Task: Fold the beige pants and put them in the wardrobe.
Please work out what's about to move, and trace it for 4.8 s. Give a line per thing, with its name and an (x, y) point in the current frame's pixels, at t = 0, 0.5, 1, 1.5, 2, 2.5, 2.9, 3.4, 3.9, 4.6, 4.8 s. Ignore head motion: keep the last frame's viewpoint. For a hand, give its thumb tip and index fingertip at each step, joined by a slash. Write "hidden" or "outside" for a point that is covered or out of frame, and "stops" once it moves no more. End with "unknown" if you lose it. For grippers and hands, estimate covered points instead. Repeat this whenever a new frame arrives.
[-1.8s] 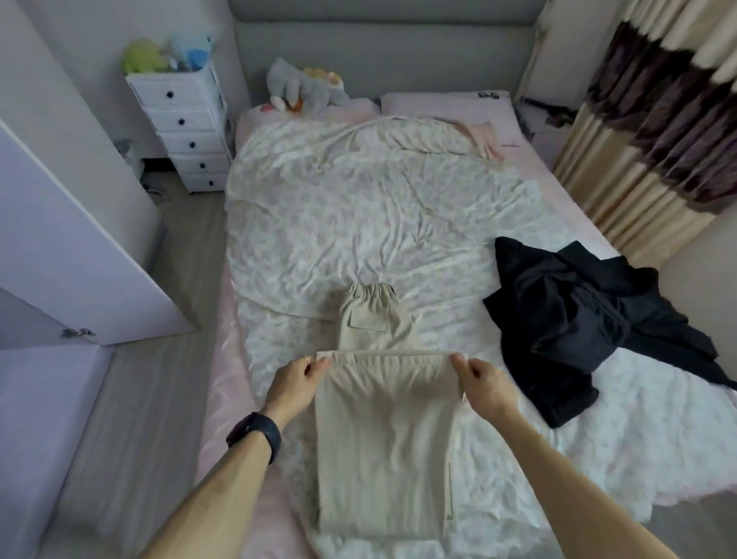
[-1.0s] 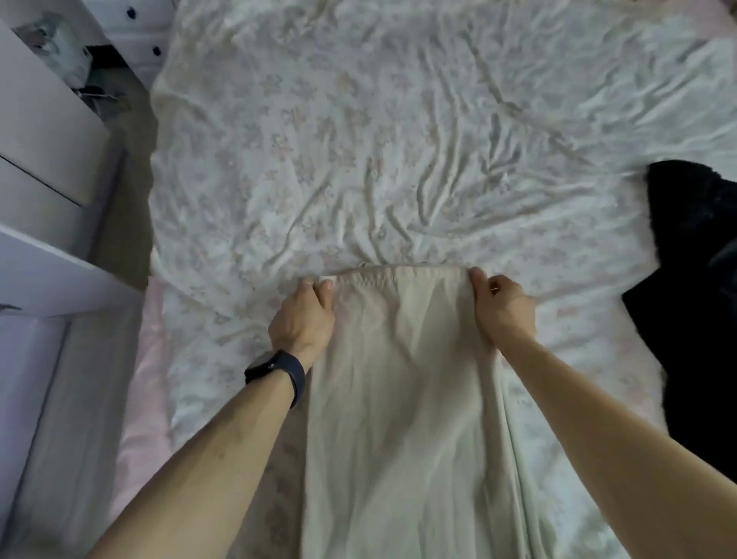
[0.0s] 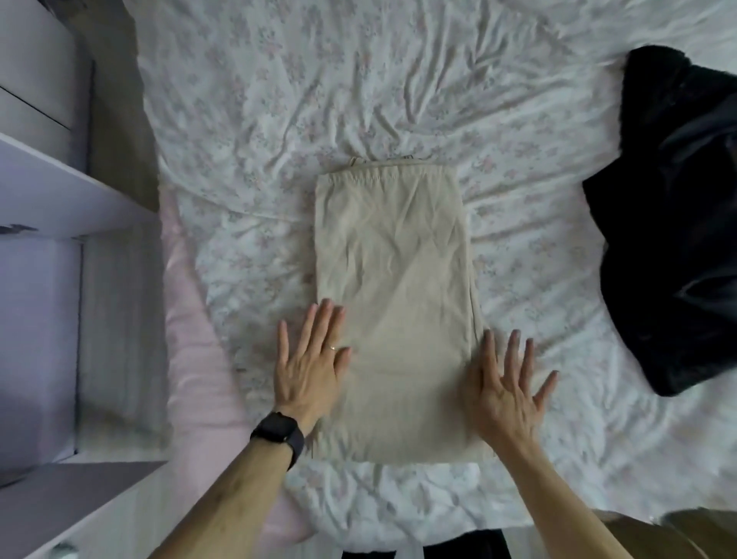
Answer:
beige pants: (397, 317) (397, 317) (397, 317) (397, 317) (399, 324) (409, 404) outside (419, 543) (408, 441) (400, 425) (400, 425)
left hand: (342, 348)/(334, 310) (341, 372)/(329, 334) (368, 329)/(364, 294) (341, 393)/(310, 371) (330, 436)/(327, 434) (331, 538)/(332, 539) outside outside (298, 395)/(298, 411) (387, 428)/(371, 385) (383, 404)/(371, 370)
right hand: (483, 364)/(498, 332) (428, 390)/(432, 355) (409, 307)/(408, 273) (477, 379)/(509, 359) (490, 444)/(489, 449) (531, 524)/(535, 548) outside outside/(535, 541) (470, 357)/(477, 378) (397, 425)/(403, 381) (397, 406)/(403, 366)

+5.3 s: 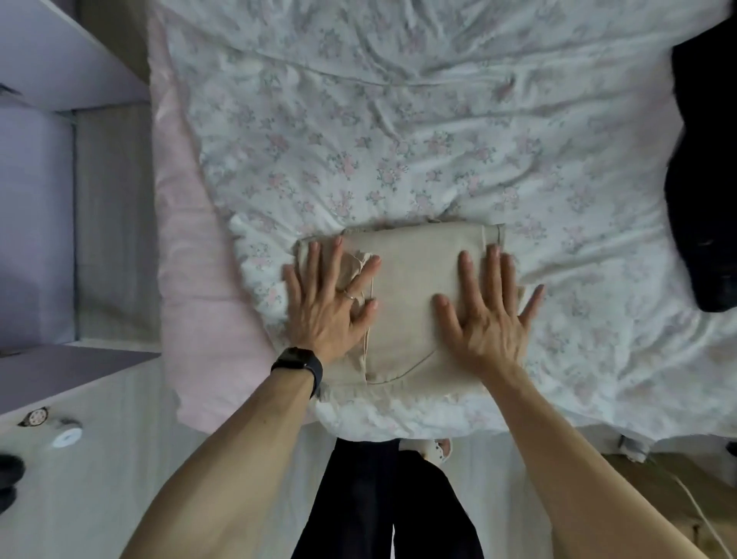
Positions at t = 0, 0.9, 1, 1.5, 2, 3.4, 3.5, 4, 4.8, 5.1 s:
beige pants: (403, 309) (403, 309) (403, 309) (403, 309) (403, 309) (409, 330) (412, 330) (423, 432) hidden hidden
left hand: (371, 299)/(370, 255) (387, 284)/(368, 235) (375, 268)/(356, 223) (366, 271)/(341, 224) (333, 332)/(311, 294) (334, 338)/(341, 306) (325, 349)/(336, 303) (248, 490)/(247, 408) unknown
right hand: (444, 294)/(469, 254) (405, 275)/(408, 231) (418, 253)/(429, 211) (502, 240)/(534, 208) (467, 334)/(512, 297) (483, 347)/(475, 307) (494, 349)/(474, 304) (607, 521)/(592, 439) unknown

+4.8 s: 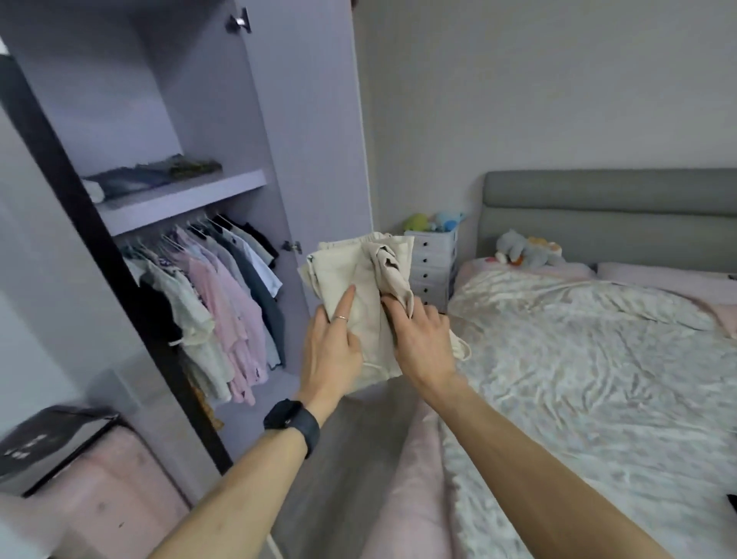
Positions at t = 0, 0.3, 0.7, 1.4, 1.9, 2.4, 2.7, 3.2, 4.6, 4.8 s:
beige pants: (366, 302) (292, 267) (241, 174) (238, 121) (184, 95) (121, 127) (120, 151) (126, 148) stops
left hand: (345, 329)/(347, 281) (274, 287)/(276, 244) (225, 203)/(224, 154) (221, 147)/(217, 109) (148, 110)/(145, 79) (73, 139)/(68, 122) (77, 164)/(68, 164) (103, 152)/(83, 151) (122, 158)/(112, 156) (141, 178)/(125, 164)
right hand: (406, 331)/(389, 303) (327, 294)/(316, 266) (280, 200)/(268, 172) (273, 151)/(257, 125) (212, 117)/(192, 90) (141, 127)/(120, 114) (136, 152)/(118, 146) (106, 150)/(101, 143) (143, 156)/(139, 145) (165, 158)/(155, 148)

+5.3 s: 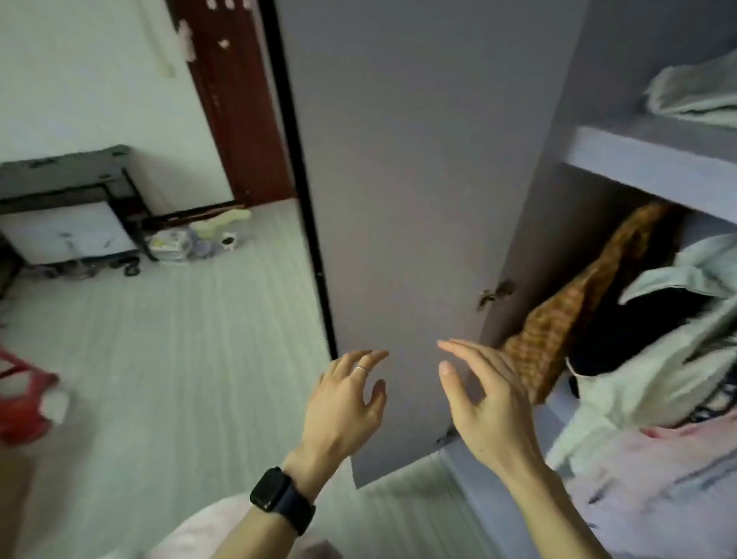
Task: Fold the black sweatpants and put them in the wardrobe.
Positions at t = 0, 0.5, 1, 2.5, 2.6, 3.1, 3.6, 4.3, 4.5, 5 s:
left hand: (381, 381)/(385, 348) (94, 475)/(90, 447) outside unknown
right hand: (447, 366)/(439, 345) (153, 440)/(147, 426) outside outside outside unknown

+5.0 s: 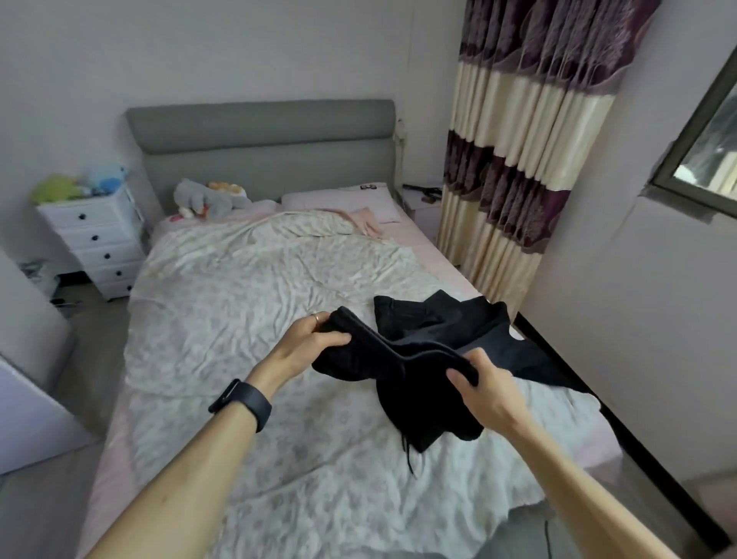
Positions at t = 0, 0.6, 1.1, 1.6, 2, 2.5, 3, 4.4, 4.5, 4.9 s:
black drawstring sweatpants: (405, 375) (447, 554) hidden hidden hidden hidden outside (276, 381) (279, 391) (285, 398)
left hand: (346, 339)/(349, 330) (297, 416)/(288, 410) unknown
right hand: (450, 368)/(463, 369) (593, 479)/(601, 451) unknown

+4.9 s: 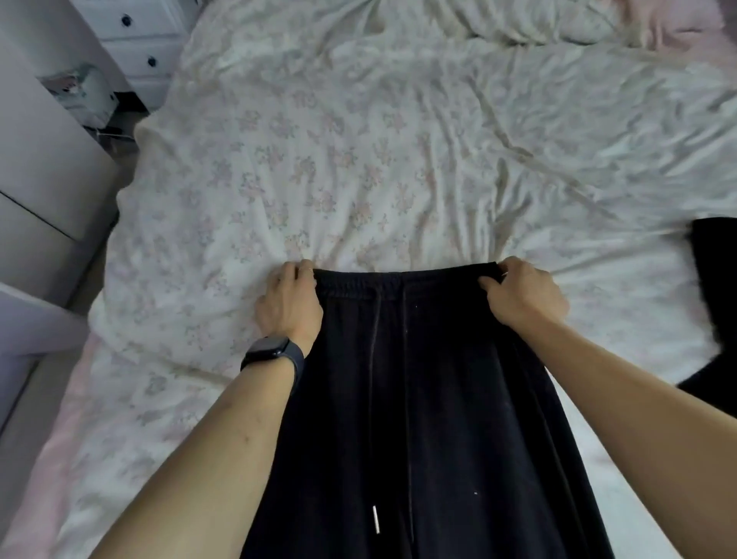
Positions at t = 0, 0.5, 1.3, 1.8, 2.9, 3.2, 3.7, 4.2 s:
black drawstring sweatpants: (415, 438) outside outside outside outside outside outside outside
left hand: (302, 287)/(306, 268) outside/(330, 498) outside (485, 479)/(467, 414) outside outside outside outside
right hand: (486, 273)/(501, 268) outside/(540, 529) outside (531, 482)/(526, 413) outside outside outside outside

